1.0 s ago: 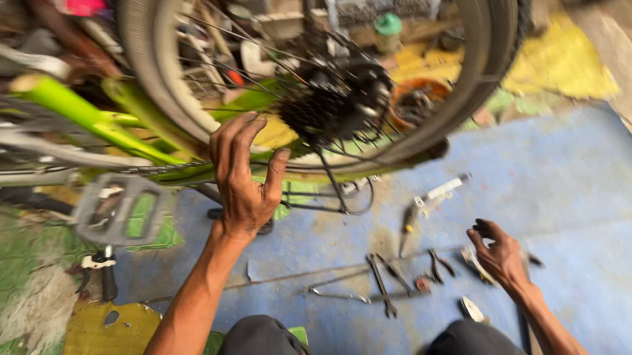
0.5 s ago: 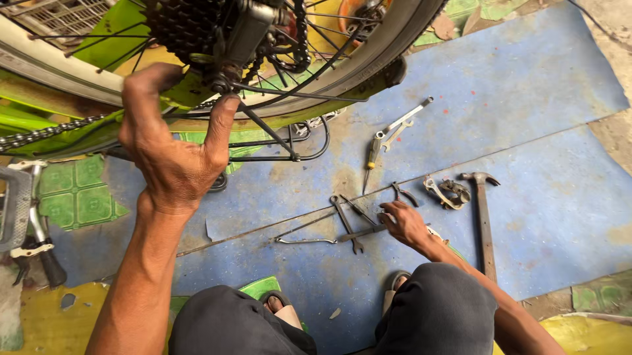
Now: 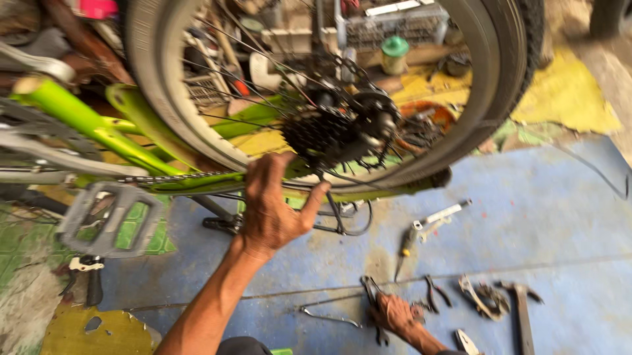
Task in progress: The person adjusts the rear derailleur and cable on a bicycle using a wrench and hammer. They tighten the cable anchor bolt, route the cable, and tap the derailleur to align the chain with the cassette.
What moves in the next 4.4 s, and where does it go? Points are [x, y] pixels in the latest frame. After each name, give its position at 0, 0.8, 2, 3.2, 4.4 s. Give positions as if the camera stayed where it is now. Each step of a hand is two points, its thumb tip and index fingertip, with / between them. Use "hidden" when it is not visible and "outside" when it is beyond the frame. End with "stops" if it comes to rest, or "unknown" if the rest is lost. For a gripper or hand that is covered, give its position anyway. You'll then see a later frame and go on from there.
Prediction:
dark open-ended wrench: [375, 310] [402, 243] [357, 178] [360, 178] [368, 185]
left hand: [324, 185]/[293, 155] [312, 186]/[299, 159] [312, 168]/[303, 160] stops
right hand: [357, 302]/[373, 293] [397, 241]/[394, 235] [400, 181]/[401, 183] [387, 181]/[395, 181] [385, 190]/[396, 192]

